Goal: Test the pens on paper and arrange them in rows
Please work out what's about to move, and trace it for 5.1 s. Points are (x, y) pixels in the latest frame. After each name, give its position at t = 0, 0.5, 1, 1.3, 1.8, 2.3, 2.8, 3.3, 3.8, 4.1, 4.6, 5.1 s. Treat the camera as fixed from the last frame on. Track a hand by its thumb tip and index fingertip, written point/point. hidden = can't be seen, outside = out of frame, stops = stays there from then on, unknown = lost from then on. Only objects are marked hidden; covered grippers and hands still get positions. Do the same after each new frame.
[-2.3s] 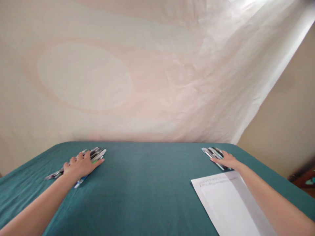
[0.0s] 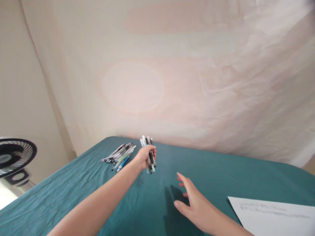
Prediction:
bunch of pens: (149, 154) (130, 152) (131, 153) (132, 153) hidden hidden hidden hidden hidden hidden hidden hidden
left hand: (156, 149)/(156, 153) (137, 154)/(134, 149) (141, 152)/(131, 145) (142, 154)/(131, 144) (141, 156)/(136, 147) (147, 168)/(147, 161) (138, 153)/(136, 153) (183, 196)/(184, 180) (197, 224)/(198, 199) (162, 167)/(164, 165) (137, 155)/(136, 154) (151, 150)/(153, 148)
right hand: (180, 203)/(179, 175) (190, 204)/(184, 183) (191, 206)/(184, 185) (192, 208)/(184, 188) (205, 197)/(198, 189) (238, 208)/(238, 211) (204, 203)/(198, 200) (202, 205)/(194, 205) stops

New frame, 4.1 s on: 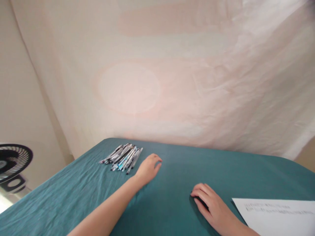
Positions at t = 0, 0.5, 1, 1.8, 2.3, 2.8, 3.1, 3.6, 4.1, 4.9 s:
clear pen barrel: hidden hidden (145, 148) (195, 174) (195, 175) (194, 177) (195, 177) (195, 178) (195, 175) (194, 178)
left hand: (160, 165)/(162, 163) (135, 155)/(134, 154) (149, 149)/(150, 147) (183, 160)/(186, 158) (184, 162)/(188, 161) (183, 164)/(186, 163) (183, 164)/(185, 162) (185, 164)/(185, 166) (190, 171)/(192, 166) (190, 171)/(188, 171)
right hand: (198, 199)/(192, 199) (199, 199)/(192, 199) (199, 199)/(193, 199) (200, 176)/(192, 183) (198, 178)/(193, 186) (196, 181)/(194, 187) (195, 181)/(194, 186) (198, 177)/(195, 186) (198, 176)/(195, 185) (195, 181)/(195, 185)

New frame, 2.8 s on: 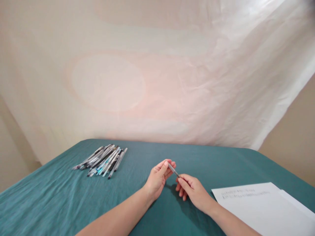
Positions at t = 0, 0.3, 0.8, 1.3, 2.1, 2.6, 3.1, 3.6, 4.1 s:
clear pen barrel: (178, 175) (178, 175) (178, 176) (178, 173) (178, 177) (177, 178) (180, 181) (184, 178) (181, 180)
translucent pen tip section: hidden hidden hidden hidden hidden hidden (160, 159) (165, 163) (165, 163)
left hand: (167, 163)/(170, 162) (167, 163)/(169, 161) (168, 164)/(169, 165) (174, 169)/(175, 164) (173, 170)/(171, 170) (174, 169)/(172, 170) (164, 160)/(163, 162) (169, 165)/(169, 164) (170, 166)/(170, 164)

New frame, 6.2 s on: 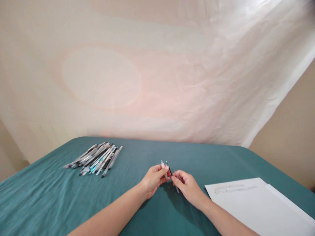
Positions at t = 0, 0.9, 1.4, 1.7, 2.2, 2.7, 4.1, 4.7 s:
clear pen barrel: (177, 175) (187, 166) (195, 157) (196, 156) (196, 155) (197, 154) (199, 156) (199, 156)
black ink refill: (172, 176) (171, 177) (171, 177) (171, 177) (172, 177) (172, 178) (178, 166) (205, 160)
left hand: (168, 167)/(169, 172) (169, 166)/(170, 170) (169, 167)/(170, 170) (169, 167)/(171, 170) (170, 167)/(172, 171) (170, 167)/(172, 171) (167, 166)/(169, 162) (169, 166)/(171, 164)
right hand: (174, 177)/(175, 183) (185, 165)/(181, 164) (195, 159)/(196, 160) (195, 157)/(197, 158) (197, 156)/(198, 157) (198, 155)/(199, 157) (177, 162)/(175, 165) (202, 155)/(201, 158)

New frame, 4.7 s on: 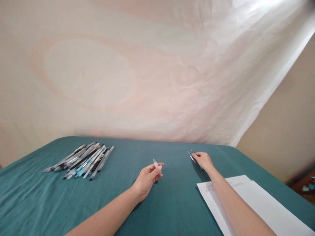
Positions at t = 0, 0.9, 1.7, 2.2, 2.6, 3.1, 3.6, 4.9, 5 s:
translucent pen tip section: (156, 165) (159, 164) (159, 162) (179, 150) (194, 154) (194, 154) (194, 154) hidden hidden
left hand: (161, 167)/(164, 165) (162, 168)/(163, 169) (160, 165)/(161, 164) (160, 166)/(162, 164) (160, 166)/(162, 167) (161, 167)/(162, 167) (162, 168)/(162, 167) (141, 163)/(141, 160) (128, 158)/(128, 155)
right hand: (194, 155)/(193, 158) (194, 155)/(192, 156) (161, 171)/(162, 171) (181, 156)/(181, 154) (198, 157)/(197, 158) (191, 156)/(193, 152) (192, 156)/(194, 154) (192, 153)/(195, 150) (189, 153)/(191, 150)

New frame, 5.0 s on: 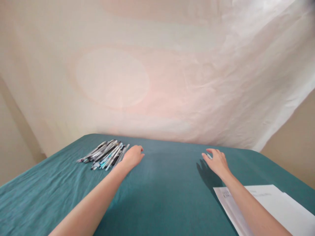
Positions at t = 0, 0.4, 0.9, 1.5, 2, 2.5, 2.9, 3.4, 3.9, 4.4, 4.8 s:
gray pen with black end: (122, 155) (124, 152) (132, 151) (176, 176) (171, 185) (170, 188) (170, 190) stops
clear pen cap: hidden hidden hidden hidden hidden hidden (178, 168) (193, 160) (199, 152) stops
left hand: (143, 155)/(143, 153) (128, 151)/(128, 151) (133, 153)/(133, 151) (181, 176)/(180, 174) (177, 167)/(179, 175) (178, 170)/(178, 177) (180, 170)/(180, 177) (178, 173)/(178, 176) stops
right hand: (204, 154)/(207, 151) (186, 168)/(186, 167) (197, 180)/(203, 186) (181, 162)/(174, 163) (180, 164)/(172, 167) (179, 166)/(176, 175) (180, 165)/(176, 171) (193, 156)/(191, 156) (199, 153)/(199, 154) (205, 151)/(203, 151) (200, 153)/(200, 152)

